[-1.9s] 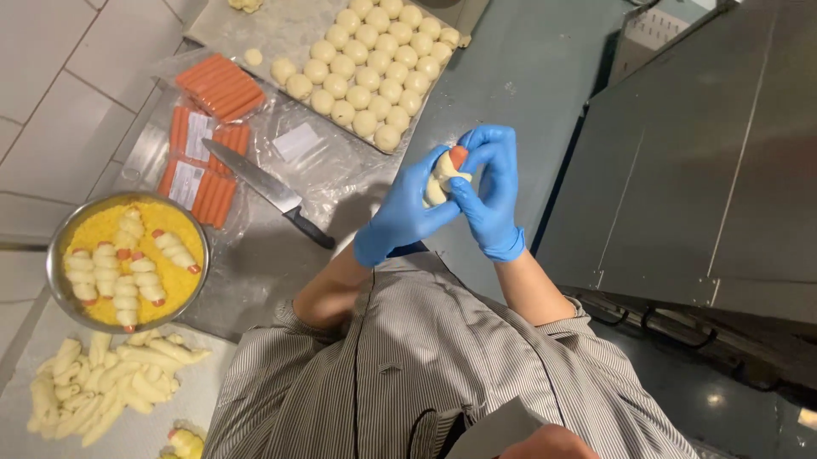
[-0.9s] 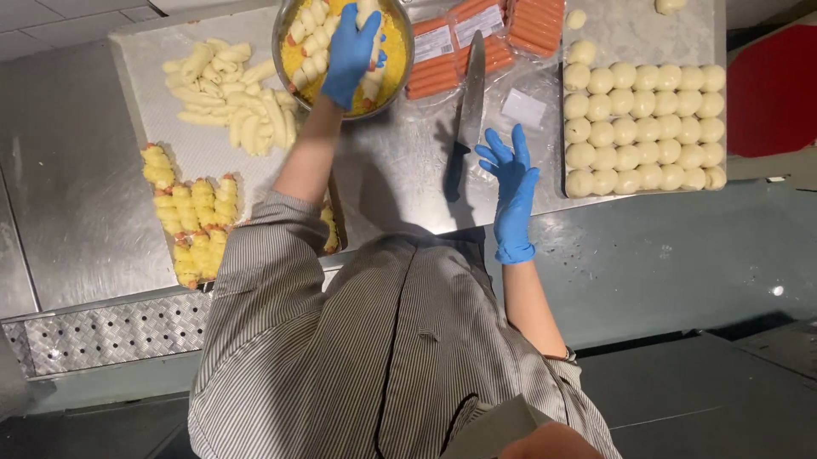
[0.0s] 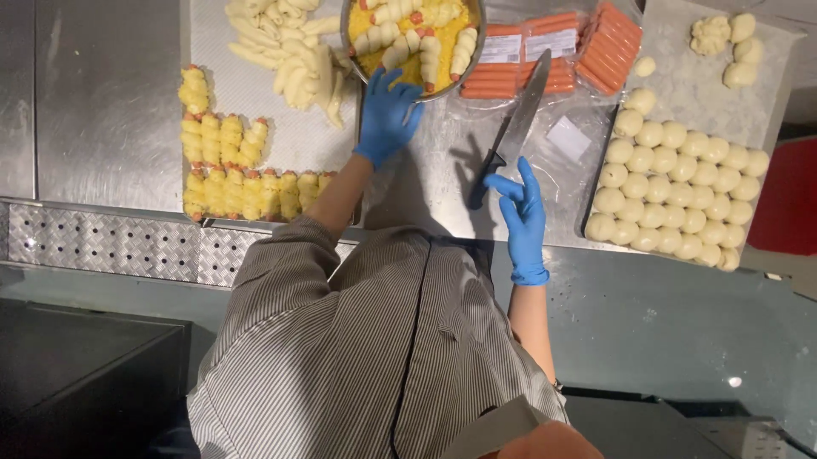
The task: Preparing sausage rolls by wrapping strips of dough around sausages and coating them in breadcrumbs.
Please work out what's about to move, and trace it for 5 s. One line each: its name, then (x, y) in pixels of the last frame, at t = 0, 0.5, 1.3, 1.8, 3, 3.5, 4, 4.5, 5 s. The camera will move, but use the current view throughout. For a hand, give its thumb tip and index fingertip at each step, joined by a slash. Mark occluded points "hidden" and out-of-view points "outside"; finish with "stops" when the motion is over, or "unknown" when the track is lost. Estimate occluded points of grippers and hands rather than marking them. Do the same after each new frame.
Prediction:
black-handled chef's knife: (513, 130) (513, 130) (494, 114) (537, 155) (506, 183) (495, 175) (501, 163) stops
clear plastic sausage pack with white label: (492, 61) (492, 61) (492, 61) (492, 61) (456, 153) (464, 154) (473, 140) stops
left hand: (417, 102)/(416, 88) (328, 52)/(318, 41) (397, 107)/(395, 90) (447, 71)/(443, 88) (473, 90)/(467, 96) (487, 85)/(482, 97) (492, 77)/(486, 95) (487, 73)/(481, 86) (488, 74)/(482, 88)
right hand: (502, 201)/(523, 161) (491, 202)/(487, 179) (460, 171)/(485, 164) (507, 212)/(520, 197) (508, 229)/(523, 214) (492, 223)/(505, 207) (490, 219)/(503, 200) (489, 219)/(500, 194) (488, 214)/(500, 191)

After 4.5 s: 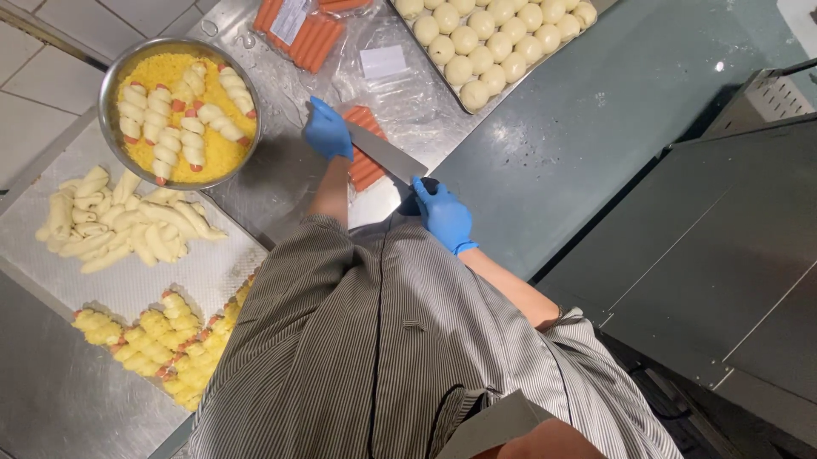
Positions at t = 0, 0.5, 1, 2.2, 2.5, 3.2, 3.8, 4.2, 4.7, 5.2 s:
black-handled chef's knife: (383, 153) (382, 154) (385, 149) (398, 88) (474, 51) (412, 89) (410, 121) stops
clear plastic sausage pack with white label: (360, 148) (361, 145) (358, 142) (396, 120) (396, 121) (331, 109) (404, 130) (405, 77) (357, 111) (326, 59)
left hand: (316, 98)/(323, 110) (317, 98)/(325, 110) (310, 96)/(321, 111) (336, 91)/(348, 124) (308, 96)/(320, 129) (340, 70)/(316, 81) (372, 63)/(357, 102) (343, 65)/(330, 88) (325, 139)/(302, 125) (323, 163)/(298, 150)
right hand: (424, 201)/(412, 177) (419, 200)/(409, 176) (429, 199)/(416, 174) (439, 149)/(438, 125) (493, 130)/(495, 105) (428, 148)/(431, 120) (405, 121)/(371, 137) (421, 83)/(421, 65) (378, 94)/(381, 78) (368, 44)/(370, 40)

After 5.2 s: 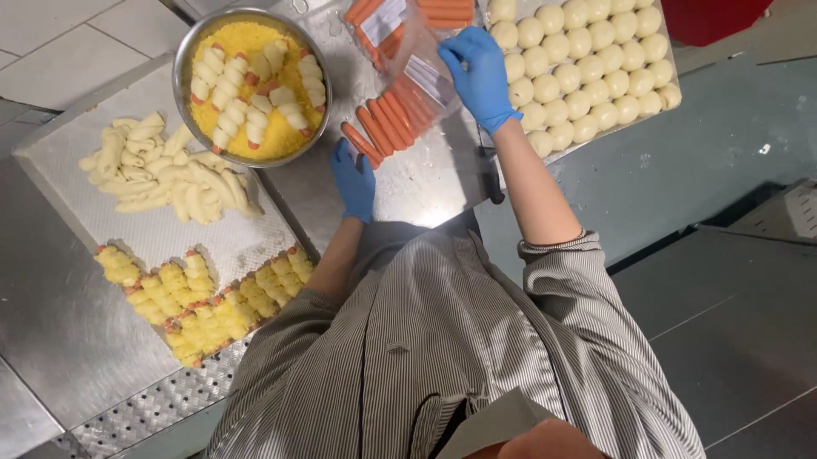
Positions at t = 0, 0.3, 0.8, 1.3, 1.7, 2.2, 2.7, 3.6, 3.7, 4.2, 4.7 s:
clear plastic sausage pack with white label: (420, 79) (447, 57) (442, 58) (430, 64) stops
strip of pale dough: hidden hidden hidden hidden hidden hidden (205, 189) (165, 201) (151, 204) (277, 207) outside
left hand: (364, 152)/(343, 135) (370, 153)/(344, 137) (365, 163)/(351, 150) (178, 168)/(167, 168) (328, 214)/(337, 201) (380, 234)/(385, 227) (213, 158)/(198, 163) (170, 185)/(157, 180) (162, 185)/(143, 180) (220, 214)/(206, 201) outside
right hand: (442, 49)/(445, 45) (460, 58)/(490, 9) (433, 94)/(440, 59) (429, 118)/(435, 86) (430, 216)/(425, 178) (465, 251)/(463, 231) (470, 249)/(468, 240) (417, 190)/(410, 173) (403, 189)/(395, 170) (330, 189)/(320, 178) (350, 170)/(349, 162)

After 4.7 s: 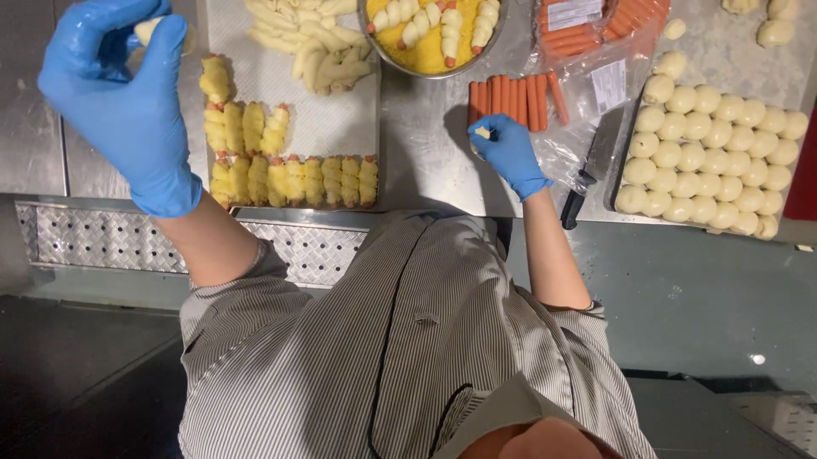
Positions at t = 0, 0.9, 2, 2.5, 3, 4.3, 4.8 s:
strip of pale dough: (160, 32) (477, 128) (570, 221) (591, 223) (651, 222) (647, 221) (585, 263)
single orange sausage: (474, 102) (474, 102) (519, 96) (506, 109) (672, 212) (671, 204) (577, 297)
left hand: (171, 30)/(145, 9) (500, 105)/(497, 121) (519, 100)/(532, 98) (511, 103)/(516, 98) (626, 213)/(668, 194) (644, 200)/(630, 221) (578, 289)/(582, 285)
right hand: (472, 130)/(474, 123) (469, 140)/(474, 140) (558, 224)/(556, 218) (582, 220)/(597, 216) (643, 222)/(645, 219) (642, 265)/(600, 249) (618, 223)/(601, 228)

